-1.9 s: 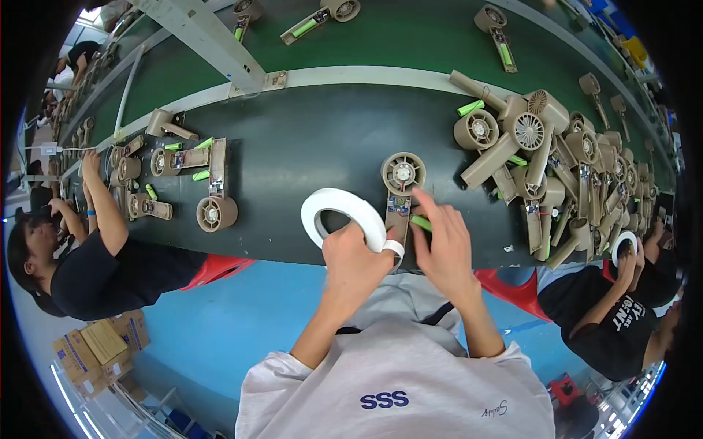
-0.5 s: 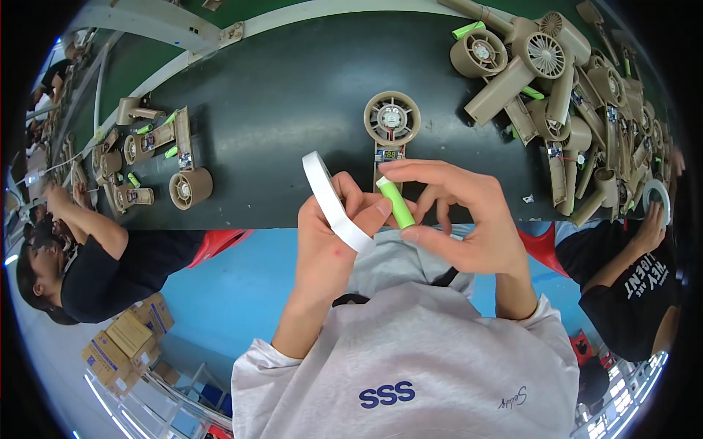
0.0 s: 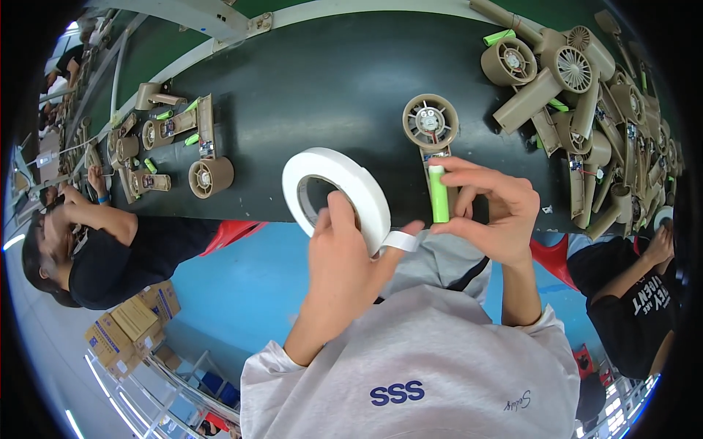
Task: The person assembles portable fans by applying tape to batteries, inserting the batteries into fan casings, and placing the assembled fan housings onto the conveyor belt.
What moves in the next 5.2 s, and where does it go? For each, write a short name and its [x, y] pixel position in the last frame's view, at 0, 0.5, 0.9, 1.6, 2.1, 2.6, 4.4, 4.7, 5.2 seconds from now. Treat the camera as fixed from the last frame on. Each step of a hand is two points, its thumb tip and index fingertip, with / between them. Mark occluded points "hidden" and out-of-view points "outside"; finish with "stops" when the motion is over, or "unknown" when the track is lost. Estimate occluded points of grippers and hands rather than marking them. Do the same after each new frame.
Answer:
white tape roll: [335, 200] [383, 204] [373, 199] [394, 213] [368, 222] [367, 228] [333, 184] [358, 180] [261, 209]
tan fan casing: [433, 140] [433, 140] [433, 140] [442, 158] [435, 160] [433, 162] outside stops
green battery: [438, 194] [436, 212] [428, 204] [468, 194] [437, 217] [434, 215] outside stops
left hand: [401, 225]/[366, 205] [411, 265]/[403, 218] [409, 254]/[397, 215] [444, 250]/[417, 211] [434, 256]/[401, 239] [433, 258]/[398, 254] [399, 233]/[385, 175] [430, 225]/[417, 210] [362, 205]/[332, 210]
right hand: [435, 223]/[442, 177] [433, 245]/[441, 199] [430, 238]/[436, 204] [487, 240]/[474, 179] [447, 248]/[447, 215] [454, 250]/[449, 214] [395, 237]/[405, 223] [475, 303]/[480, 305] outside

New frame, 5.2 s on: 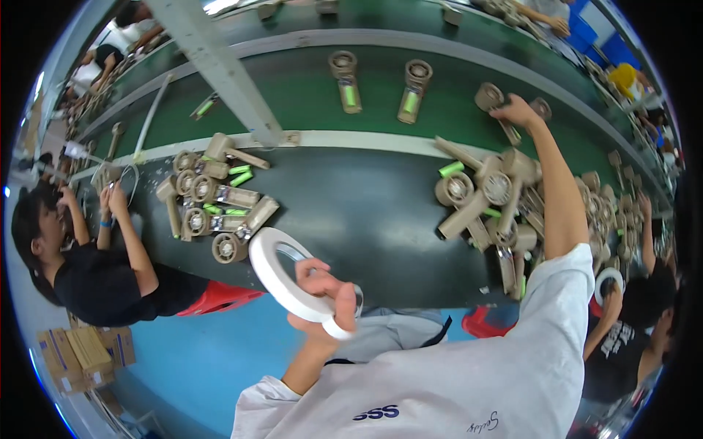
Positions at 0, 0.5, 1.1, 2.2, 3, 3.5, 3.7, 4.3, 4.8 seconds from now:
white tape roll: [291, 274] [306, 320] [347, 262] [337, 275] [354, 294] [354, 293] [347, 290] [360, 304] [351, 306]
tan fan casing: [497, 110] [486, 158] [377, 216] [390, 251] [390, 251] [390, 251] [390, 251] [395, 262] [389, 260]
green battery: hidden hidden [397, 252] [378, 282] [394, 293] [389, 294] [384, 289] [424, 279] [398, 300]
left hand: [353, 279]/[336, 281] [348, 324]/[332, 343] [379, 281]/[370, 270] [381, 288]/[353, 296] [386, 318]/[373, 296] [379, 324]/[372, 291] [375, 321]/[365, 294] [399, 325]/[391, 309] [397, 327]/[373, 325]
right hand: [496, 111]/[508, 96] [490, 175]/[495, 144] [396, 258]/[397, 237] [407, 290]/[415, 266] [390, 310]/[396, 278] [392, 313]/[393, 285] [385, 308]/[389, 285] [433, 305]/[426, 272] [402, 320]/[405, 298]

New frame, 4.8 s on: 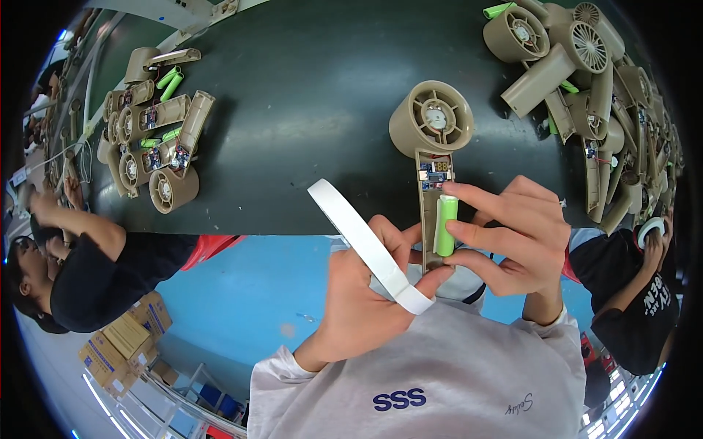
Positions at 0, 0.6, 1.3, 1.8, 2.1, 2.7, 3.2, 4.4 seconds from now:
white tape roll: [362, 241] [353, 245] [242, 258] [243, 262] [298, 206] [327, 182] [373, 188] [338, 206]
tan fan casing: [434, 154] [436, 142] outside outside stops
tan fan casing: [181, 160] [181, 160] [181, 160] [216, 184] [375, 136] [428, 130] [470, 151] [470, 151]
green battery: [171, 134] [171, 134] [171, 134] [213, 154] [283, 163] [488, 212] [467, 223] [481, 199]
left hand: [445, 275]/[404, 275] [441, 269]/[393, 275] [312, 251]/[282, 262] [299, 250]/[274, 251] [377, 209]/[354, 205] [394, 200]/[374, 195] [426, 225]/[407, 212] [418, 236]/[387, 212]
right hand: [452, 260]/[459, 223] [479, 246]/[479, 196] outside [311, 146]/[294, 129] [419, 220]/[426, 227] [447, 191]/[443, 181] [462, 189]/[455, 184] [464, 226]/[482, 178]

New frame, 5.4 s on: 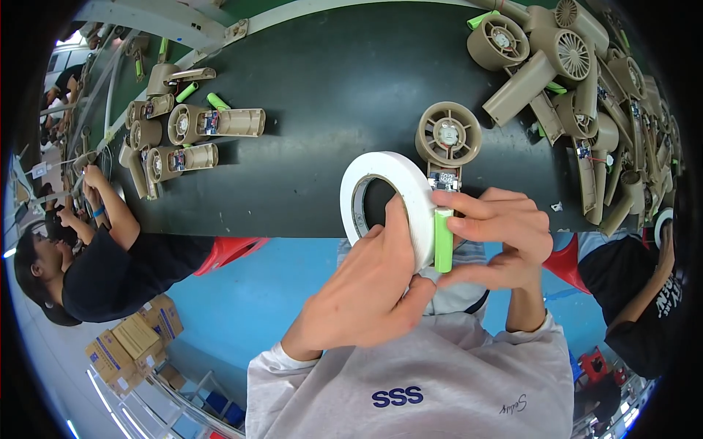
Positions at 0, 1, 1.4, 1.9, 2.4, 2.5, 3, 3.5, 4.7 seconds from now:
white tape roll: [388, 209] [375, 212] [381, 215] [388, 233] [381, 233] [379, 236] [269, 240] [329, 202] [303, 249]
tan fan casing: [446, 159] [470, 163] [488, 172] [509, 184] [522, 166] [518, 183] outside outside outside
green battery: [443, 239] [477, 222] [525, 209] [494, 231] [493, 230] [489, 245] outside outside outside
left hand: [416, 276]/[408, 201] [443, 251]/[427, 207] [430, 255]/[433, 218] [445, 278]/[455, 229] [448, 274]/[449, 222] [446, 278]/[447, 226] [330, 237]/[313, 242] [405, 259]/[366, 168] [367, 258]/[349, 265]
right hand: [438, 275]/[454, 220] [475, 269]/[481, 197] [501, 262]/[497, 193] [468, 271]/[487, 231] [552, 252]/[549, 199] [511, 261]/[510, 216] outside [386, 255]/[389, 241] unknown

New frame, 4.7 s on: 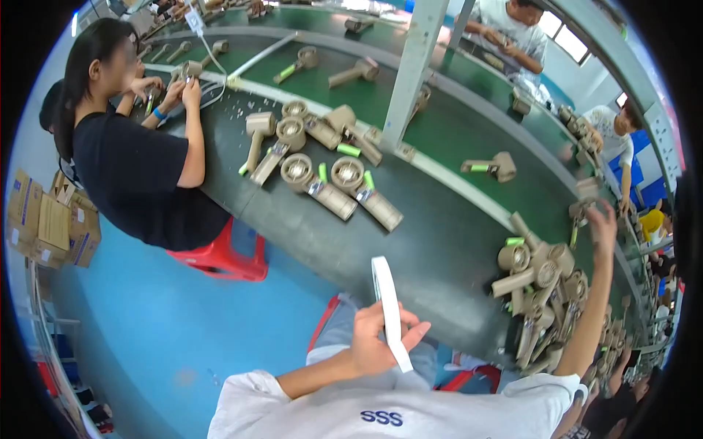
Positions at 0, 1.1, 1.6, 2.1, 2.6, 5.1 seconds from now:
white tape roll: [386, 302] [417, 276] [417, 285] [417, 289] [409, 297] [414, 316]
tan fan casing: [578, 217] [578, 217] [578, 217] [578, 217] [578, 217] [483, 297]
green battery: [573, 235] [444, 307] [430, 311] [426, 324] [445, 319] [474, 322]
left hand: [421, 325]/[416, 323] [421, 309]/[428, 298] [438, 317]/[426, 316] [434, 325]/[413, 320] [428, 329]/[416, 322] [435, 354]/[424, 342]
right hand: [594, 215]/[600, 204] [449, 322]/[451, 309] [437, 334]/[452, 326] [429, 344]/[444, 310] [440, 338]/[456, 313] [477, 344]/[479, 322]

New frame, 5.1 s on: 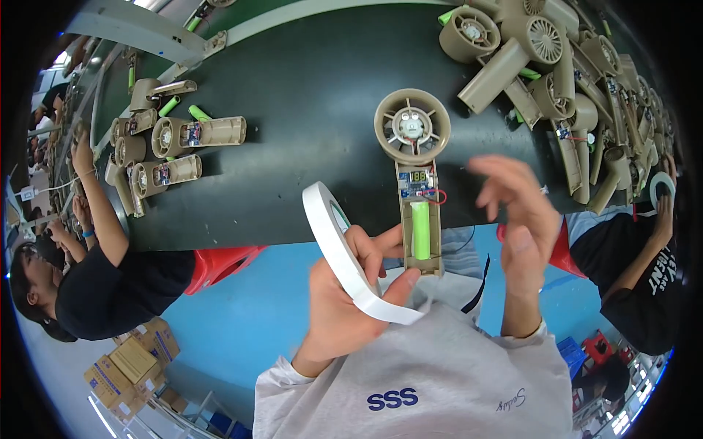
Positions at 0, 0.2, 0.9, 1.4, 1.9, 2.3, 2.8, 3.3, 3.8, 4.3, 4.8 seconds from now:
white tape roll: [341, 248] [319, 243] [264, 227] [258, 233] [264, 247] [331, 227] [353, 199] [353, 205] [332, 200] [336, 203] [365, 218]
tan fan casing: [415, 162] [403, 151] outside outside outside outside outside outside outside outside hidden
green battery: [420, 229] [422, 214] outside outside outside outside outside outside outside outside hidden
tan fan casing: [592, 16] [592, 16] [592, 16] [592, 16] hidden [409, 108] [400, 139] stops
green battery: hidden hidden hidden hidden [594, 6] [563, 59] [452, 189] [422, 214] [409, 224] [407, 233] [453, 198]
left hand: [415, 279]/[375, 282] [393, 261]/[359, 272] [344, 226]/[299, 190] [363, 202]/[323, 216] [333, 238]/[307, 248] [389, 233]/[378, 228] [403, 213]/[394, 203] [417, 220]/[397, 244] [408, 219]/[374, 240] [408, 232]/[374, 247] [419, 249]/[394, 224]
right hand: [473, 237]/[461, 190] [420, 190]/[433, 204] [350, 237]/[359, 223] unknown

